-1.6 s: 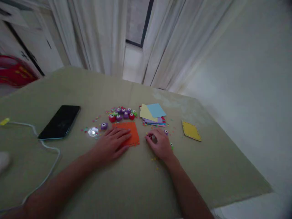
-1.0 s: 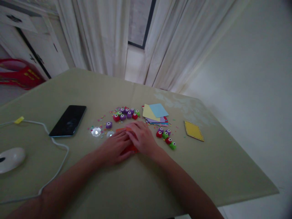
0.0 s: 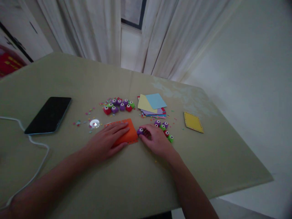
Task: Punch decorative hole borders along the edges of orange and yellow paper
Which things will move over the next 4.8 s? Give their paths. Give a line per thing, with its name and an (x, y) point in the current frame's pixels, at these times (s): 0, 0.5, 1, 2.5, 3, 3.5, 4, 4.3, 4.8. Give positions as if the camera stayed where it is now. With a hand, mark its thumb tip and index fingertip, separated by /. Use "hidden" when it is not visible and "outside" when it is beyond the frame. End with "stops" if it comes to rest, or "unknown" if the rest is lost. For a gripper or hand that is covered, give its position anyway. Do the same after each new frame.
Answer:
purple craft punch: (141, 131) (137, 135) (137, 135) hidden (158, 134) stops
red craft punch: (129, 108) (129, 108) (129, 108) (129, 108) (130, 110) (141, 130) (139, 133) (138, 135) (134, 137)
right hand: (141, 135)/(139, 129) (139, 138)/(135, 133) (140, 138)/(135, 133) (148, 126)/(146, 124) (130, 111)/(128, 108) (142, 134)/(139, 130) (139, 137)/(138, 133) (139, 138)/(137, 134) (136, 139)/(133, 135)

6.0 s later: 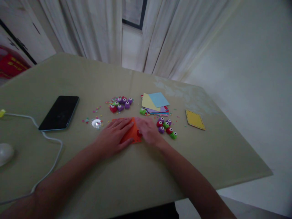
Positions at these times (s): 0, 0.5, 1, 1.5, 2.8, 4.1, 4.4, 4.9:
red craft punch: (139, 132) (143, 125) (152, 126) (160, 128) stops
purple craft punch: (120, 108) (120, 108) (120, 108) (128, 111) (141, 127) (140, 131) stops
right hand: (139, 112)/(144, 128) (138, 125)/(142, 128) (139, 118)/(136, 116) (130, 114)/(125, 110) (142, 130)/(144, 128) (141, 133)/(138, 129) stops

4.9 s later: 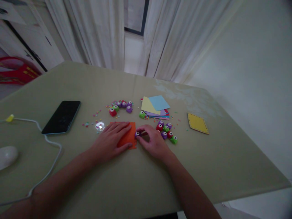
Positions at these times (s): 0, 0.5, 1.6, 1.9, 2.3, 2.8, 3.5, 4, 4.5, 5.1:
green craft punch: (142, 114) (142, 114) (142, 114) (142, 114) (142, 114) (142, 114) (141, 130) (140, 131) (137, 133) (135, 131)
purple craft punch: (137, 134) (135, 135) (134, 135) (135, 135) (135, 135) (148, 124) (155, 126) stops
right hand: (137, 137)/(136, 132) (136, 136)/(134, 134) (137, 138)/(132, 138) (136, 138)/(133, 140) (135, 139)/(132, 139) (146, 124)/(143, 120) (141, 134)/(139, 127) (140, 135)/(138, 127) (137, 136)/(136, 130) (137, 134)/(135, 128)

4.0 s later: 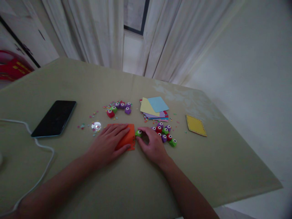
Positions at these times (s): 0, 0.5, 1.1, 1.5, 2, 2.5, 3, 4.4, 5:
green craft punch: (138, 133) (135, 135) (133, 134) (133, 134) (133, 135) (134, 134) (135, 135) (136, 137) (147, 131)
left hand: (130, 144)/(130, 129) (129, 146)/(130, 129) (129, 147)/(130, 129) (129, 147)/(131, 129) (129, 147)/(131, 130) (129, 147)/(131, 130) (129, 145)/(136, 132) (121, 139)/(134, 135) (125, 140)/(130, 129)
right hand: (138, 137)/(137, 129) (135, 139)/(134, 132) (136, 136)/(134, 131) (136, 135)/(134, 132) (137, 135)/(134, 132) (137, 135)/(134, 133) (139, 133)/(136, 130) (141, 137)/(132, 135) (148, 132)/(143, 129)

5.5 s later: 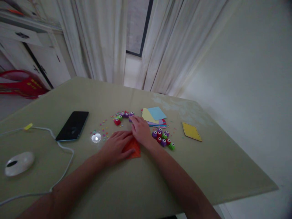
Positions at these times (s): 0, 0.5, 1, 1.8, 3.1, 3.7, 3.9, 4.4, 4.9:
purple craft punch: (130, 119) (144, 136) (143, 136) (143, 137) (139, 138) stops
right hand: (133, 125)/(128, 118) (146, 136)/(141, 135) (142, 138)/(141, 131) (141, 140)/(140, 133) (141, 140)/(138, 137) (141, 141)/(137, 138) (141, 141)/(137, 137) (141, 142)/(136, 138) (141, 141)/(138, 136)

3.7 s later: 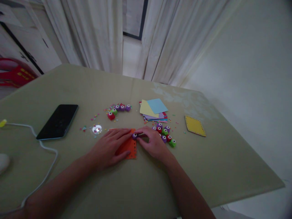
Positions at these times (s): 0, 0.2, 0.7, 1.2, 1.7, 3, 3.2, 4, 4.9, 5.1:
left hand: (128, 151)/(134, 135) (128, 151)/(134, 135) (128, 151)/(134, 134) (129, 150)/(134, 133) (129, 149)/(135, 133) (127, 146)/(135, 138) (126, 144)/(135, 138) (124, 140)/(129, 130) stops
right hand: (137, 138)/(132, 135) (138, 138)/(133, 135) (137, 140)/(132, 135) (137, 138)/(134, 133) (137, 139)/(134, 132) (140, 138)/(131, 135) (139, 137)/(132, 136) (138, 134)/(136, 131) (154, 127)/(153, 125) (157, 126)/(155, 123)

